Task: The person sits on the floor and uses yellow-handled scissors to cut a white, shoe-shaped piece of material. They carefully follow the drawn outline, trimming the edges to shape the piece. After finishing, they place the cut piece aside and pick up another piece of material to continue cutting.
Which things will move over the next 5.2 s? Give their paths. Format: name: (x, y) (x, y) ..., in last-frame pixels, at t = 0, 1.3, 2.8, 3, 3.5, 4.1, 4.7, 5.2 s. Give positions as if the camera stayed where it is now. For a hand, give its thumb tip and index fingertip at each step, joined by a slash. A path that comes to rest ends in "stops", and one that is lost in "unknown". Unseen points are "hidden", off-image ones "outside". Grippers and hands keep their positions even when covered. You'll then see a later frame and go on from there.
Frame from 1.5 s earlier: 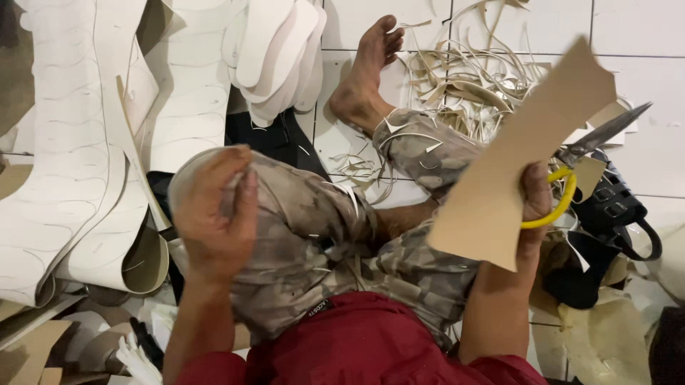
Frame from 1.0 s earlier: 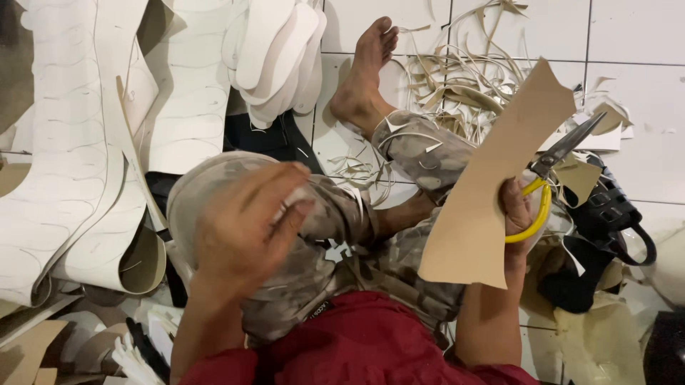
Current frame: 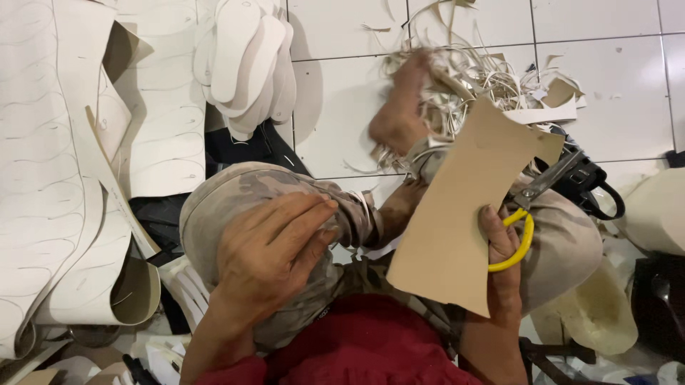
yellow-handled scissors: (524, 200) (429, 140) (362, 139) (352, 145) (379, 129) (362, 198) (358, 189) (358, 186)
white shoe-shaped piece with tan backing: (462, 209) (392, 168) (278, 113) (335, 94) (324, 130) (260, 53) (270, 61) (276, 71)
left hand: (331, 224)/(331, 207) (393, 172)/(406, 147) (268, 124)/(268, 102) (300, 151)/(305, 138) (315, 169)/(317, 136) (279, 101)/(247, 57) (295, 110)/(270, 68) (289, 112)/(268, 67)
right hand: (489, 210)/(487, 187) (393, 165)/(398, 153) (341, 156)/(347, 160) (325, 145)/(337, 150) (350, 140)/(359, 135) (360, 206)/(346, 194) (352, 195)/(343, 206) (350, 194)/(337, 190)

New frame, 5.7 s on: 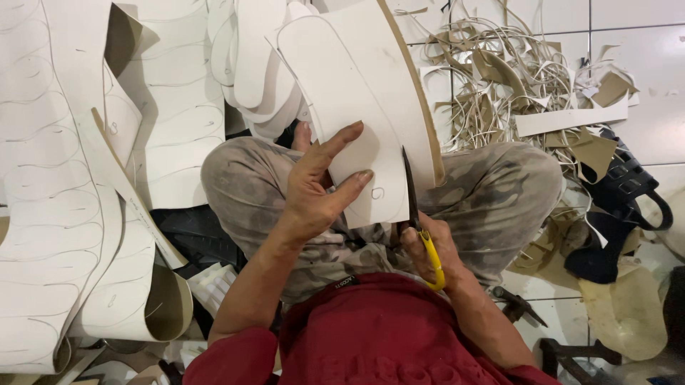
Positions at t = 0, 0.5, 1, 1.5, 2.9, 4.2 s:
yellow-handled scissors: (415, 220) (411, 220) (411, 221) (408, 217) (417, 205) (413, 202)
white shoe-shaped piece with tan backing: (351, 118) (345, 129) (346, 132) (344, 137) (376, 182) (378, 192)
left hand: (371, 175)/(357, 124) (373, 173)/(360, 121) (371, 178)/(360, 125) (368, 182)/(360, 128) (384, 179)/(375, 126) (386, 191)/(383, 144)
right hand: (410, 226)/(398, 233) (403, 234)/(396, 228) (405, 233)/(408, 234) (406, 233)/(403, 238) (392, 230)/(388, 209) (397, 221)/(394, 214)

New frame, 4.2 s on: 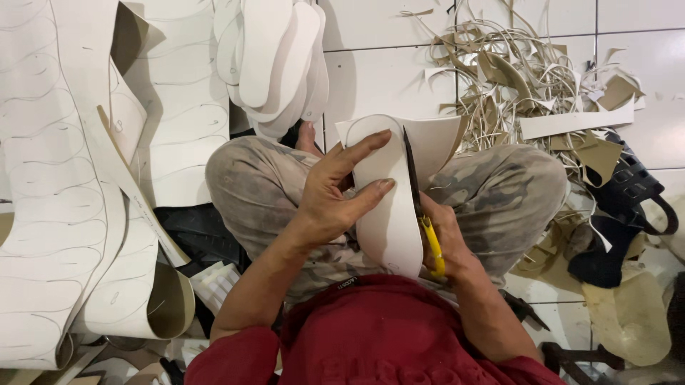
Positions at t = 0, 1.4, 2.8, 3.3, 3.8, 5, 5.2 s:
yellow-handled scissors: (417, 203) (435, 202) (427, 198) (428, 198) stops
white shoe-shaped piece with tan backing: (383, 192) (365, 207) (365, 130) (366, 133) (366, 131) (362, 105) (368, 111)
left hand: (391, 192)/(389, 145) (374, 202)/(392, 158) (430, 163)/(414, 126) (428, 164)/(412, 128) (422, 166)/(409, 129) (429, 174)/(417, 122) (423, 172)/(410, 118)
right hand: (401, 222)/(398, 215) (428, 217)/(435, 220) (418, 214)/(402, 179) (420, 216)/(402, 194) (421, 212)/(408, 199) (422, 217)/(403, 207) (426, 215)/(406, 211)

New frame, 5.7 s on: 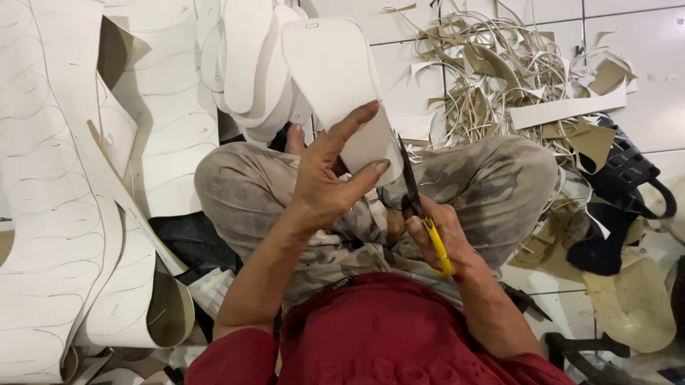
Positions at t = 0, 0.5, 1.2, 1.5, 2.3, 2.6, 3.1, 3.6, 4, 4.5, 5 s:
yellow-handled scissors: (415, 203) (407, 209) (400, 210) (405, 208) (408, 207) (408, 212) (415, 205) (416, 203) (421, 198) (422, 198) (426, 197)
white shoe-shaped piece with tan backing: (345, 105) (350, 105) (340, 100) (352, 103) (355, 106) (346, 106) (364, 127) (360, 133) (380, 153) (381, 153) (391, 168)
left hand: (389, 170)/(370, 109) (369, 158)/(364, 116) (368, 159)/(341, 103) (368, 166)/(339, 108) (390, 168)/(371, 107) (369, 148)/(360, 103) (382, 169)/(376, 118) (366, 146)/(362, 115) (383, 165)/(376, 117) (383, 167)/(377, 118) (389, 178)/(391, 133)
right hand: (414, 216)/(408, 225) (403, 224)/(408, 227) (399, 229)/(388, 215) (403, 225)/(384, 199) (403, 217)/(392, 222) (400, 227)/(394, 228) (406, 221)/(398, 228) (409, 231)/(400, 226) (406, 217)/(394, 210) (405, 211)/(388, 198) (423, 201)/(401, 202)

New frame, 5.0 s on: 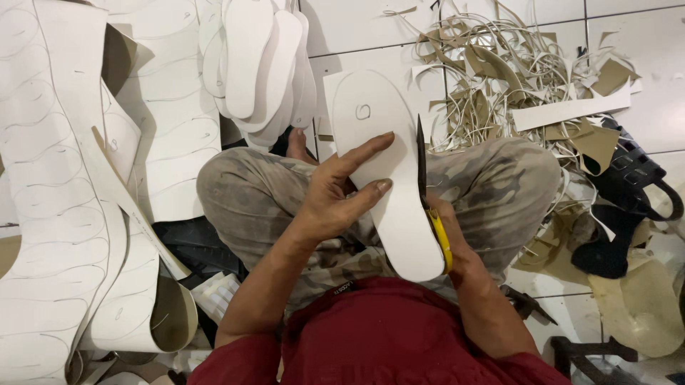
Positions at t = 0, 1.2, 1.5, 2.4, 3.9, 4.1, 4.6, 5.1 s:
yellow-handled scissors: (426, 201) (422, 199) (422, 200) (427, 196) (410, 196) stops
white shoe-shaped piece with tan backing: (387, 173) (379, 180) (373, 184) (372, 196) (345, 128) (332, 116) (339, 129) (339, 134)
left hand: (386, 183)/(387, 138) (385, 182)/(378, 133) (380, 189)/(375, 136) (377, 197)/(389, 155) (352, 152)/(345, 133) (380, 151)/(359, 121) (398, 155)/(375, 126) (394, 155)/(375, 133)
right hand: (422, 205)/(400, 206) (413, 207)/(402, 215) (414, 209)/(411, 223) (426, 206)/(416, 216) (411, 202)/(400, 207) (383, 205)/(386, 189) (397, 208)/(396, 174) (380, 209)/(390, 168)

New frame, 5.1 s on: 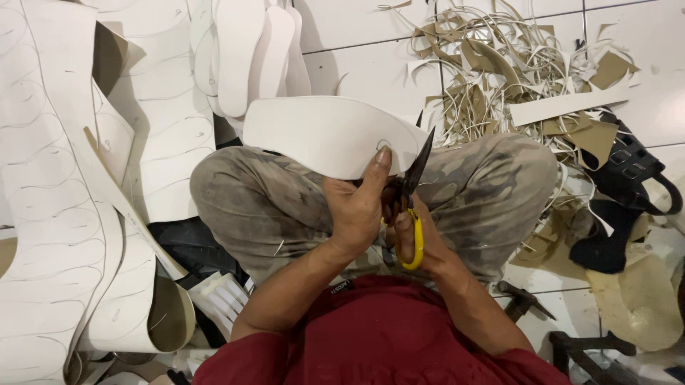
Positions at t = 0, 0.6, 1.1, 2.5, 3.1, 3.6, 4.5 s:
yellow-handled scissors: (406, 197) (408, 195) (414, 198) (421, 199) (424, 201) (426, 174) (425, 170)
white shoe-shaped piece with tan backing: (332, 134) (330, 137) (323, 129) (327, 120) (330, 117) (344, 125) (231, 41)
left hand: (388, 155)/(369, 132) (391, 157)/(374, 135) (382, 155)/(364, 128) (378, 169)/(372, 141) (372, 176)/(365, 145) (363, 180)/(361, 154) (129, 173)/(88, 168)
right hand: (375, 209)/(385, 167) (384, 204)/(387, 178) (404, 213)/(410, 183) (417, 208)/(410, 218) (423, 210)/(413, 214) (423, 175)/(413, 201) (427, 168)/(417, 190)

